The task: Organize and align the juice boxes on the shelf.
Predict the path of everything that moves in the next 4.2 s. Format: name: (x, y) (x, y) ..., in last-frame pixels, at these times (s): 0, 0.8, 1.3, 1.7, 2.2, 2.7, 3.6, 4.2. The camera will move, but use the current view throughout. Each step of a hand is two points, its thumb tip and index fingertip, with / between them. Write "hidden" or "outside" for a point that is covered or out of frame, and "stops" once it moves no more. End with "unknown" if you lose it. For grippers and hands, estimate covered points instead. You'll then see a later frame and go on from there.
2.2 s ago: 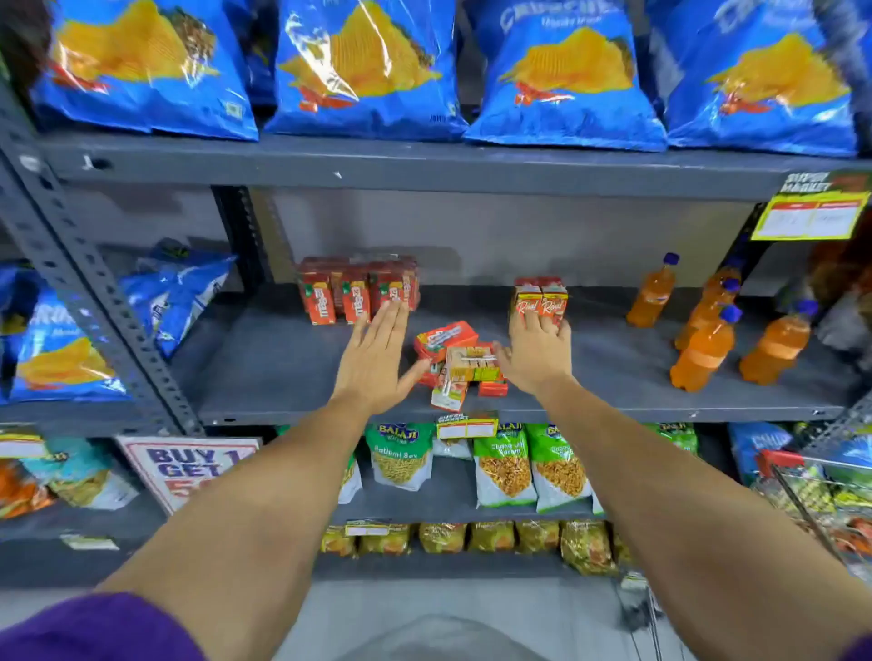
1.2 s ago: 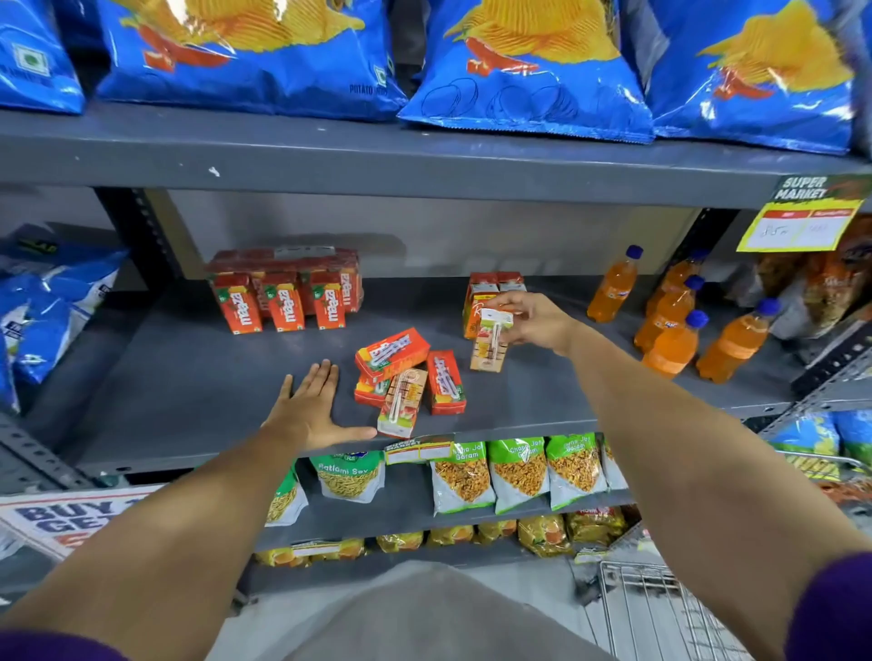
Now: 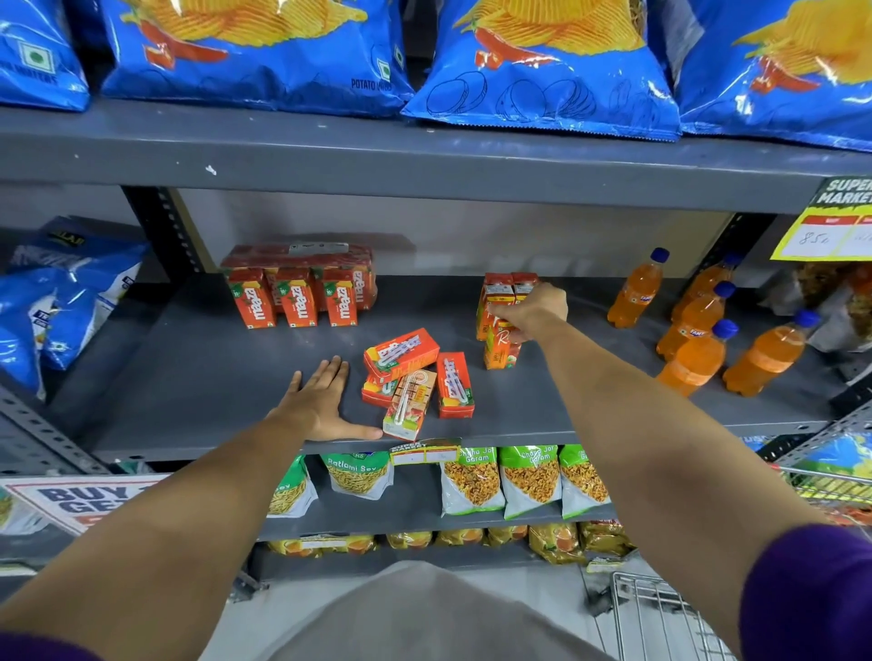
orange Real juice box: (409, 403) (409, 403) (409, 403) (409, 408) (450, 390) (535, 367) (537, 347) (542, 343)
left hand: (381, 431)/(347, 360) (381, 431)/(346, 359) (377, 432)/(343, 367) (374, 434)/(340, 372) (390, 440)/(354, 372) (390, 447)/(356, 368) (391, 438)/(355, 366) (392, 439)/(356, 365)
right hand: (486, 303)/(517, 298) (516, 303)/(528, 330) (408, 373)/(434, 362) (380, 395)/(428, 358) (439, 361)/(457, 363) (521, 371)/(565, 333) (533, 325)/(544, 310) (537, 325)/(547, 305)

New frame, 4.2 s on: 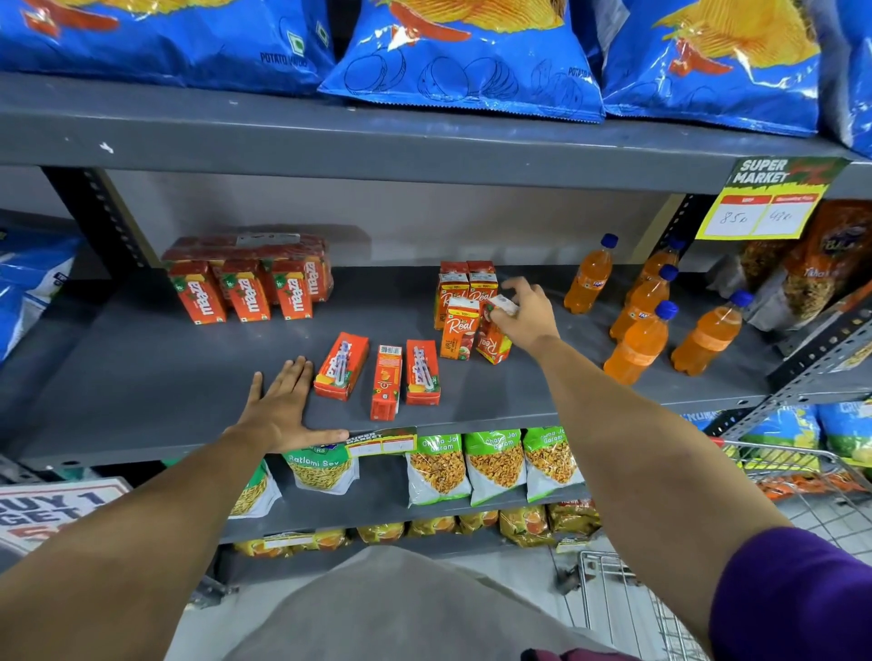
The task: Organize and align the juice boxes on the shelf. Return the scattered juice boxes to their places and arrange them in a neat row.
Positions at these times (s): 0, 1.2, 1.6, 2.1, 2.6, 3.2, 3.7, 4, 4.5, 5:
orange Real juice box: (497, 330) (499, 329) (525, 349) (504, 327) stops
red Maaza juice box: (387, 382) (387, 382) (387, 382) (387, 382) (387, 382) (387, 382) (387, 382) (373, 371) (266, 341) (200, 329)
left hand: (346, 431)/(309, 358) (346, 430)/(310, 359) (345, 430)/(310, 358) (345, 431)/(310, 358) (345, 432)/(309, 358) (317, 432)/(283, 368) (251, 417)/(227, 369) (194, 407)/(176, 365) (163, 403)/(155, 357) (156, 403)/(146, 356)
right hand: (490, 312)/(500, 291) (497, 333)/(495, 295) (520, 350)/(532, 319) (500, 344)/(511, 318) (493, 347)/(495, 333) (447, 370)/(460, 375) (363, 358)/(397, 363) (355, 342)/(405, 330) (245, 320)/(291, 304) (176, 314)/(245, 283)

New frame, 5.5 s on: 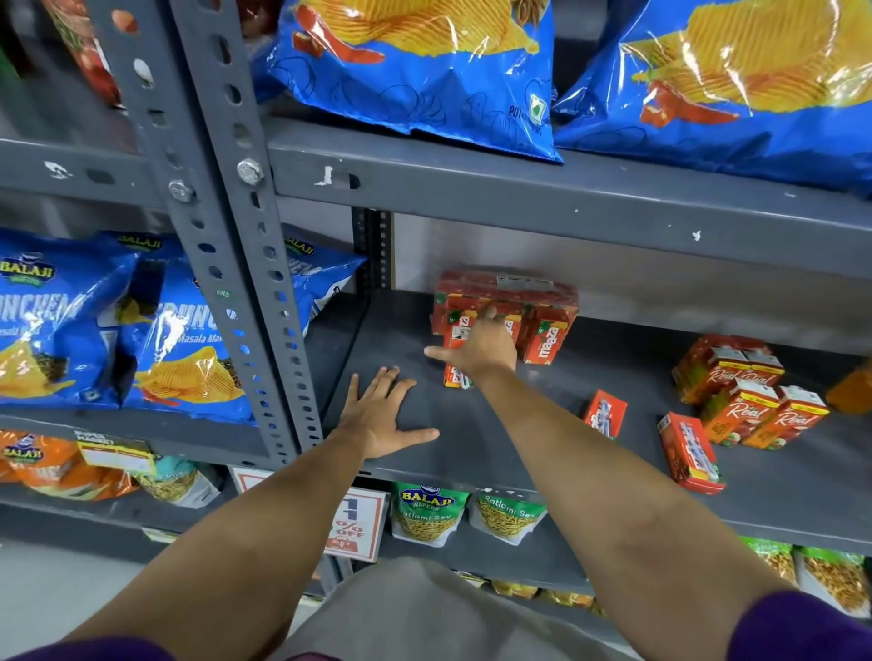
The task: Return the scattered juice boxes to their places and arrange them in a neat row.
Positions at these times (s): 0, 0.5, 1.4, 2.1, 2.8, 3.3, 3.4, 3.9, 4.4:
red Maaza juice box: (602, 416) (602, 416) (602, 416) (602, 416) (602, 416) (602, 416) (602, 416) (594, 432) (582, 417)
left hand: (436, 431)/(413, 378) (435, 432)/(413, 378) (435, 432)/(413, 379) (436, 433)/(414, 379) (435, 433)/(413, 379) (435, 430)/(414, 379) (438, 429)/(424, 384) (495, 437)/(477, 394) (494, 437)/(477, 395)
right hand: (425, 344)/(489, 314) (448, 324)/(462, 338) (446, 342)/(451, 321) (466, 358)/(452, 350) (461, 367)/(466, 344) (462, 377)/(470, 352) (469, 379)/(479, 354) (606, 410)/(566, 406) (590, 436)/(582, 406)

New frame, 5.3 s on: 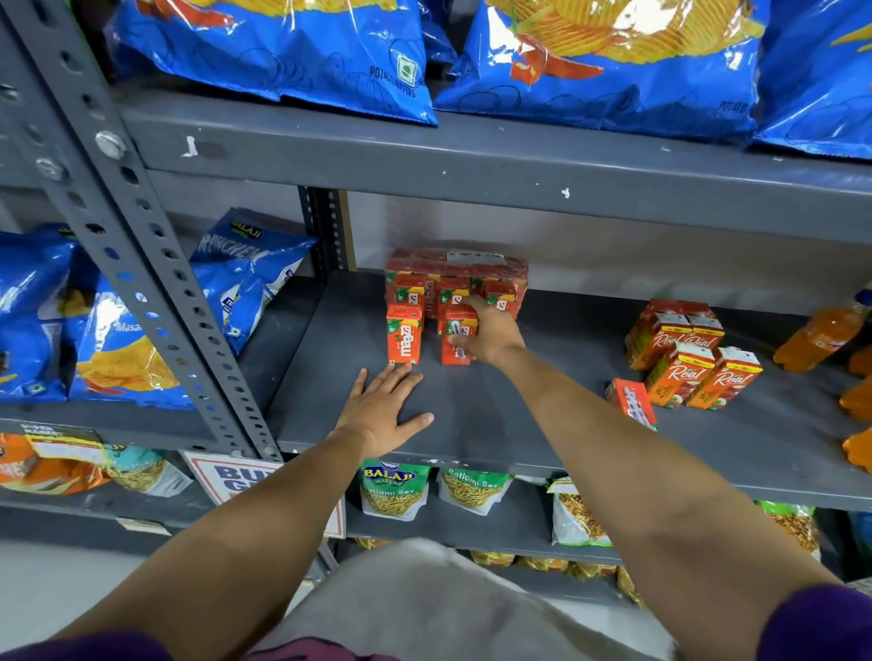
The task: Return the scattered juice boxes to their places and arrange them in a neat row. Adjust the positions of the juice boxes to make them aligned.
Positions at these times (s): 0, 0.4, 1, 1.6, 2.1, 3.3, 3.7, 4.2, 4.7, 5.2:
red Maaza juice box: (632, 405) (632, 405) (632, 405) (632, 405) (644, 420) (526, 338) (504, 333) stops
left hand: (429, 412)/(418, 371) (429, 412)/(418, 371) (428, 412)/(417, 370) (469, 409)/(469, 384) (473, 412)/(472, 385) (473, 408)/(472, 384) (473, 409)/(472, 384) (473, 410)/(471, 385) (473, 409)/(471, 384) (422, 374)/(407, 383)
right hand: (451, 339)/(464, 302) (432, 319)/(437, 317) (462, 321)/(449, 294) (557, 351)/(552, 335) (619, 400)/(633, 382) (521, 326)/(507, 321) (511, 327)/(482, 301) (487, 322)/(486, 313) (505, 332)/(492, 306) (507, 343)/(511, 304)

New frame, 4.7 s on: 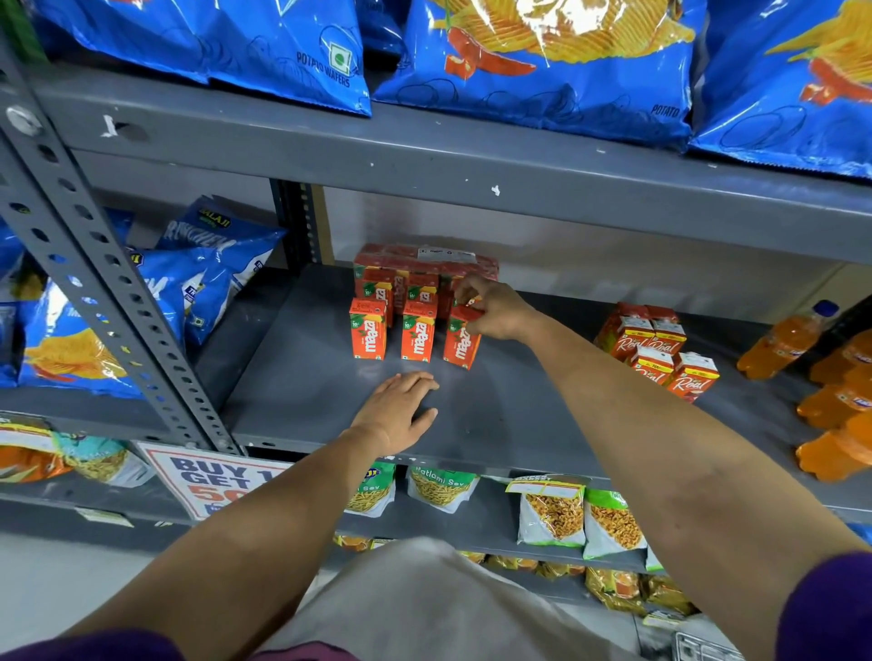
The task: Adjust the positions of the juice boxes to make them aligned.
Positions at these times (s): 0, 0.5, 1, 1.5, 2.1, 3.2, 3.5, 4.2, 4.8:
red Maaza juice box: (368, 328) (368, 328) (381, 332) (383, 345) (379, 379) (376, 401) (376, 406) (376, 413) (375, 414)
red Maaza juice box: (418, 331) (418, 331) (415, 332) (418, 344) (417, 377) (417, 405) (418, 411) (416, 417) (416, 420)
red Maaza juice box: (462, 337) (467, 336) (447, 335) (450, 350) (453, 380) (456, 408) (458, 415) (458, 422) (455, 424)
left hand: (435, 407)/(435, 382) (386, 370)/(370, 379) (388, 346)/(374, 332) (391, 361)/(384, 346) (396, 405)/(388, 393) (397, 437)/(393, 410) (397, 440)/(393, 414) (398, 446)/(387, 419) (387, 445)/(356, 429)
right hand: (469, 330)/(457, 303) (471, 341)/(478, 303) (447, 342)/(453, 315) (427, 364)/(435, 340) (426, 392)/(431, 374) (419, 426)/(438, 404) (419, 434)/(442, 411) (421, 445)/(442, 418) (544, 484)/(537, 445)

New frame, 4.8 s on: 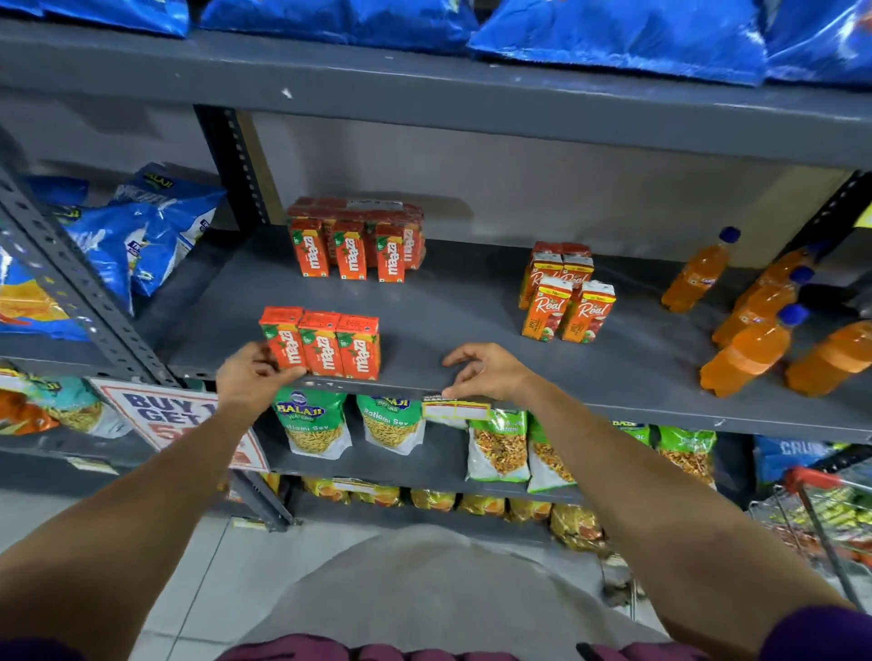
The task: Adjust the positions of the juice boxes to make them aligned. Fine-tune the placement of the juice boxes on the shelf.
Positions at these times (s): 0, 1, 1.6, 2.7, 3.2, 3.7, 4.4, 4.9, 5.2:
orange Real juice box: (546, 308) (546, 308) (547, 309) (540, 360) stops
orange Real juice box: (587, 312) (587, 312) (585, 316) (578, 366) (581, 369) (581, 369) (574, 370) stops
left hand: (306, 372)/(279, 359) (489, 367)/(475, 367) (540, 342)/(520, 309) (544, 398)/(536, 374) (547, 400)/(533, 376) (546, 404)/(532, 376) (397, 416)/(396, 403) (283, 380)/(255, 353) (305, 377)/(296, 348)
right hand: (442, 398)/(444, 369) (561, 364)/(572, 373) (578, 340)/(587, 325) (561, 394)/(567, 376) (560, 397)/(568, 379) (561, 397)/(574, 375) (559, 410)/(573, 424) (469, 411)/(484, 421) (366, 375)/(393, 353)

